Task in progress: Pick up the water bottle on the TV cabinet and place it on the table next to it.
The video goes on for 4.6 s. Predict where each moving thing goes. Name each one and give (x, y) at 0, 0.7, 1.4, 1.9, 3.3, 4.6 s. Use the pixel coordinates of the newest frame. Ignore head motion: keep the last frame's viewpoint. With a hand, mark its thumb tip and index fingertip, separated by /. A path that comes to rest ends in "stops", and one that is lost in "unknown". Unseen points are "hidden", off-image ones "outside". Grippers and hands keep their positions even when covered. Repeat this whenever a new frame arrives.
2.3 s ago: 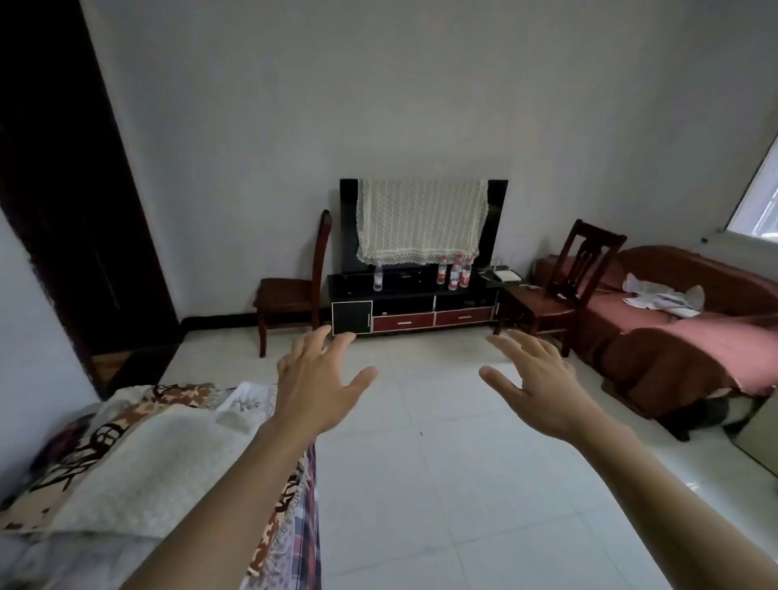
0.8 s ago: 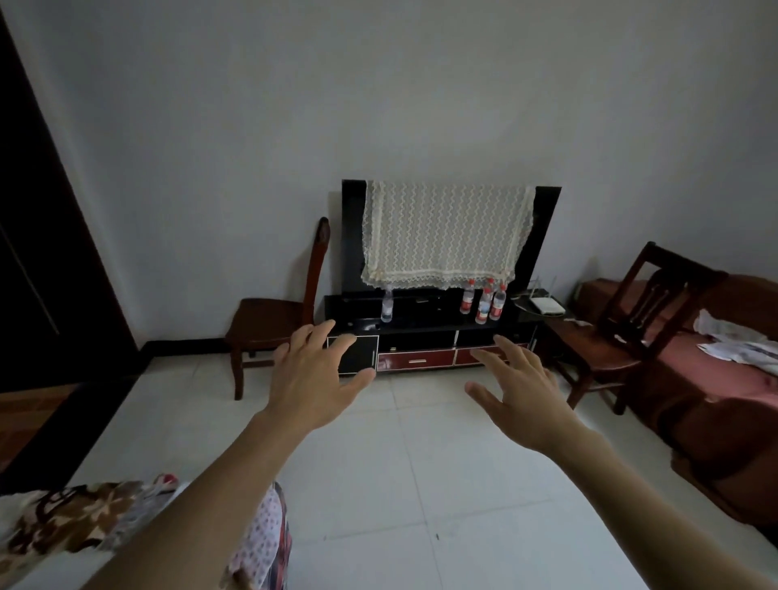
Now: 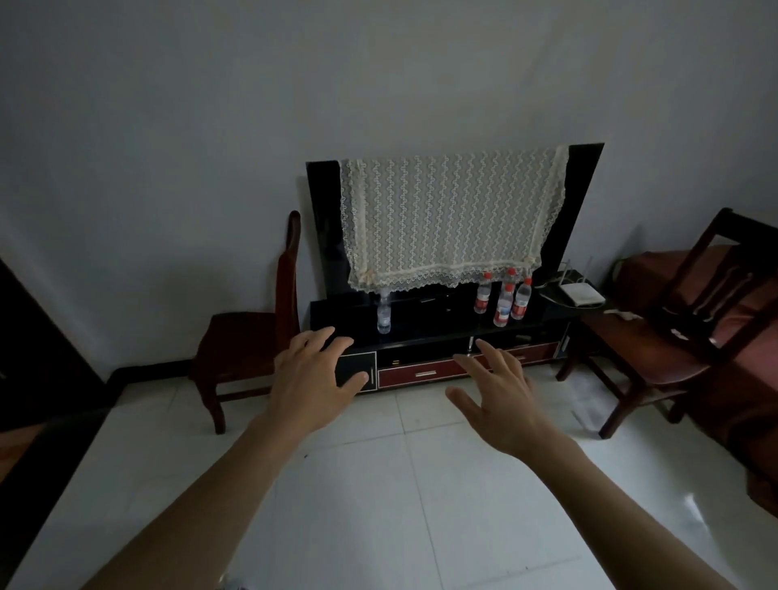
clear water bottle with white cap: (384, 315) (384, 315) (384, 315) (384, 315) (384, 315) (430, 225)
left hand: (366, 372)/(350, 337) (373, 284)/(366, 268) (387, 251)/(380, 242) (376, 251)/(373, 250) (389, 311)/(384, 303) (427, 222)/(426, 211)
right hand: (449, 388)/(457, 350) (414, 283)/(422, 269) (415, 254)/(420, 248) (406, 252)/(413, 248) (406, 302)/(411, 301) (447, 237)/(455, 239)

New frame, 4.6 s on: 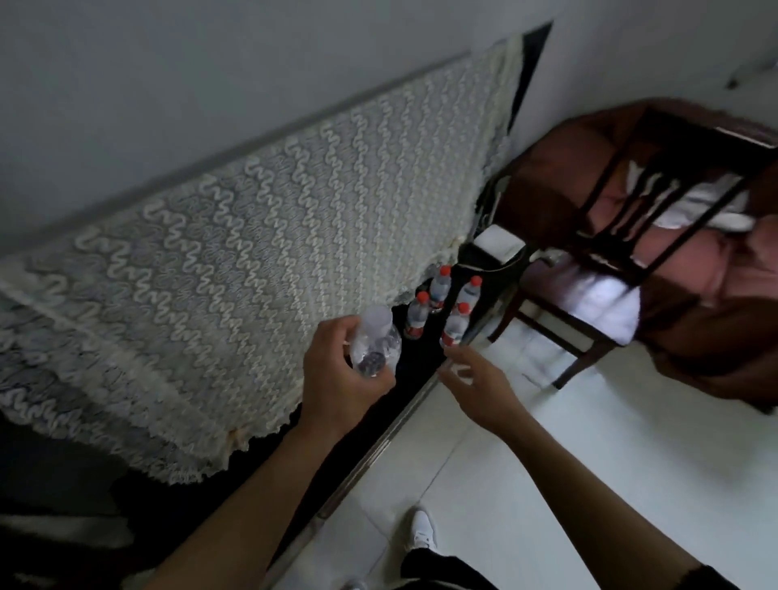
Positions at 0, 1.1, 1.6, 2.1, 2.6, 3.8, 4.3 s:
clear water bottle with white cap: (376, 344) outside outside outside outside outside outside
left hand: (389, 369)/(365, 329) outside outside outside outside outside outside
right hand: (440, 368)/(445, 350) outside outside outside outside outside outside

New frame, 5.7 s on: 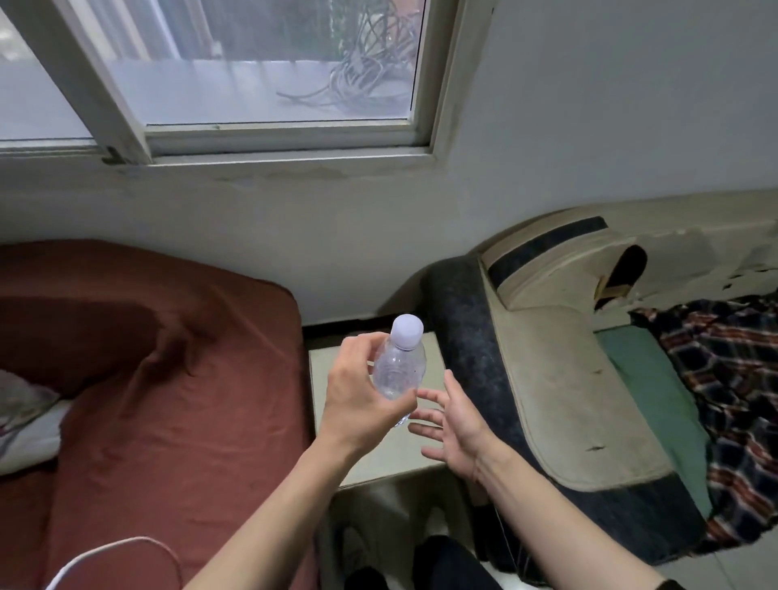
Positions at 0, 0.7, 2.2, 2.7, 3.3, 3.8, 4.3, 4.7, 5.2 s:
clear water bottle with white cap: (400, 367) (378, 327) (334, 347) (332, 345) (339, 347) stops
left hand: (411, 389)/(394, 345) (391, 339)/(369, 315) (342, 352)/(329, 337) (344, 354)/(322, 336) (348, 337)/(323, 306) (371, 334)/(342, 290) (355, 321)/(323, 285) (372, 347)/(329, 317) (282, 547)/(178, 527)
right hand: (446, 373)/(410, 394) (420, 328)/(396, 353) (368, 346)/(372, 337) (367, 331)/(372, 325) (370, 306)/(374, 287) (381, 298)/(387, 270) (387, 293)/(387, 263) (417, 315)/(395, 288) (304, 480)/(260, 425)

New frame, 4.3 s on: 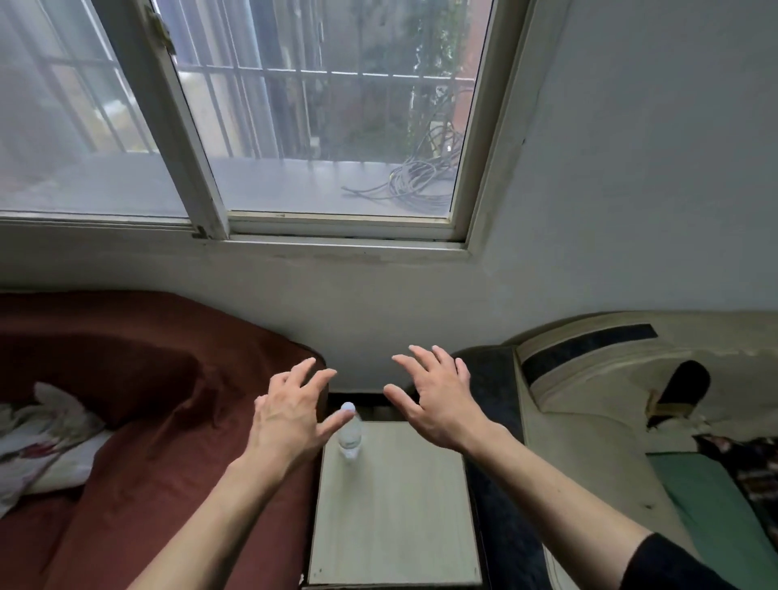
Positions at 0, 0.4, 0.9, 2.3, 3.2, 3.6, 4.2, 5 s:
left hand: (355, 408)/(334, 367) (366, 438)/(331, 400) outside unknown
right hand: (388, 385)/(396, 354) (410, 413)/(399, 380) (255, 573)/(237, 502) unknown

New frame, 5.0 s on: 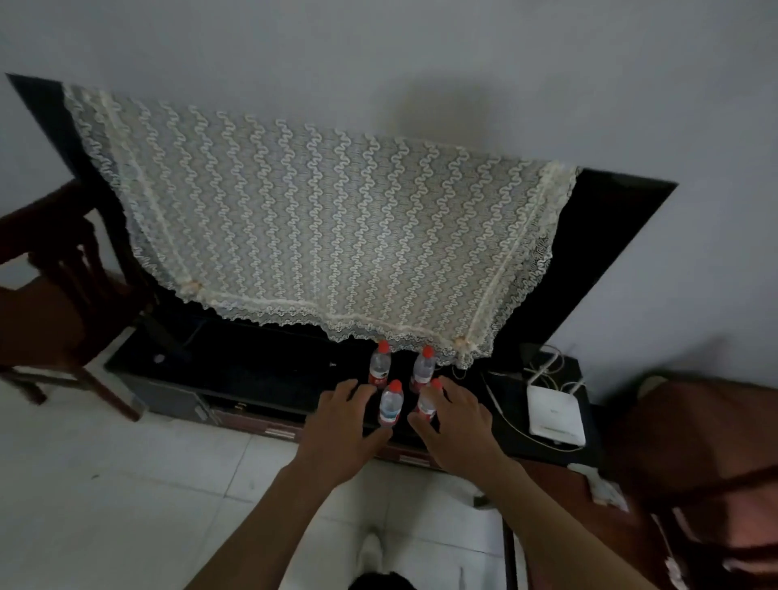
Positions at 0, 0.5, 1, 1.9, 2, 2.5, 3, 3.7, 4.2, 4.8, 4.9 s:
water bottle with red cap: (390, 404) (390, 404) (390, 404) (390, 404) (390, 404) (392, 404) (394, 408) (399, 376) (423, 313) (429, 306) (433, 319)
left hand: (391, 426)/(373, 382) (409, 329)/(403, 306) (414, 333)/(426, 316) (374, 380)/(392, 362) (375, 387)/(394, 366) (382, 407)/(396, 386) (388, 409)/(402, 388) (393, 378)/(408, 356) (412, 313)/(427, 286) (408, 299)/(434, 269) (411, 314)/(439, 280)
right hand: (411, 412)/(420, 389) (430, 335)/(444, 322) (434, 344)/(459, 344) (381, 391)/(406, 397) (381, 397)/(405, 402) (384, 406)/(406, 411) (386, 399)/(406, 404) (405, 390)/(422, 401) (442, 348)/(431, 352) (454, 373)/(435, 368) (456, 388)/(437, 381)

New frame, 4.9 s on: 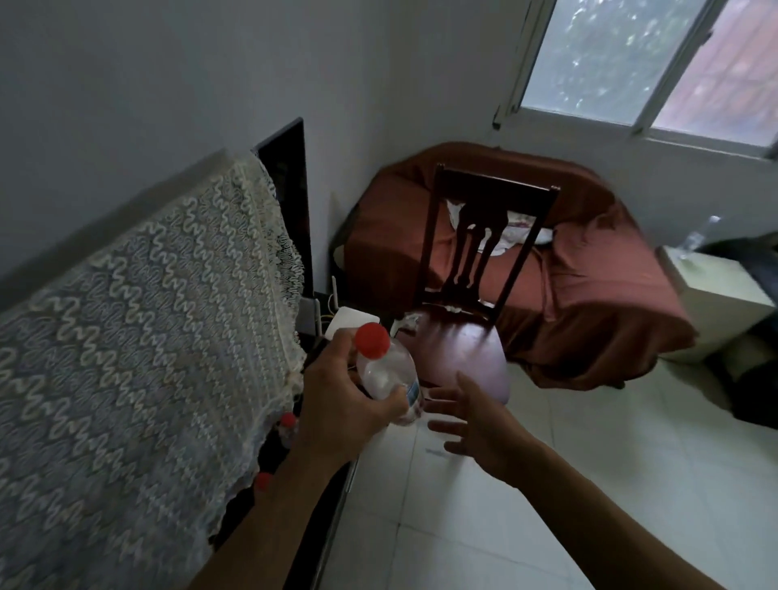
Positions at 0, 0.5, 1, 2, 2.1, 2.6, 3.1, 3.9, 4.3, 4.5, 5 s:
water bottle with red cap: (389, 375) (575, 396) outside outside outside outside outside outside outside outside outside
left hand: (409, 392)/(378, 344) (610, 427)/(593, 363) outside outside outside outside outside outside outside outside outside
right hand: (458, 376)/(429, 397) (627, 411)/(576, 422) outside outside outside outside outside outside outside outside outside

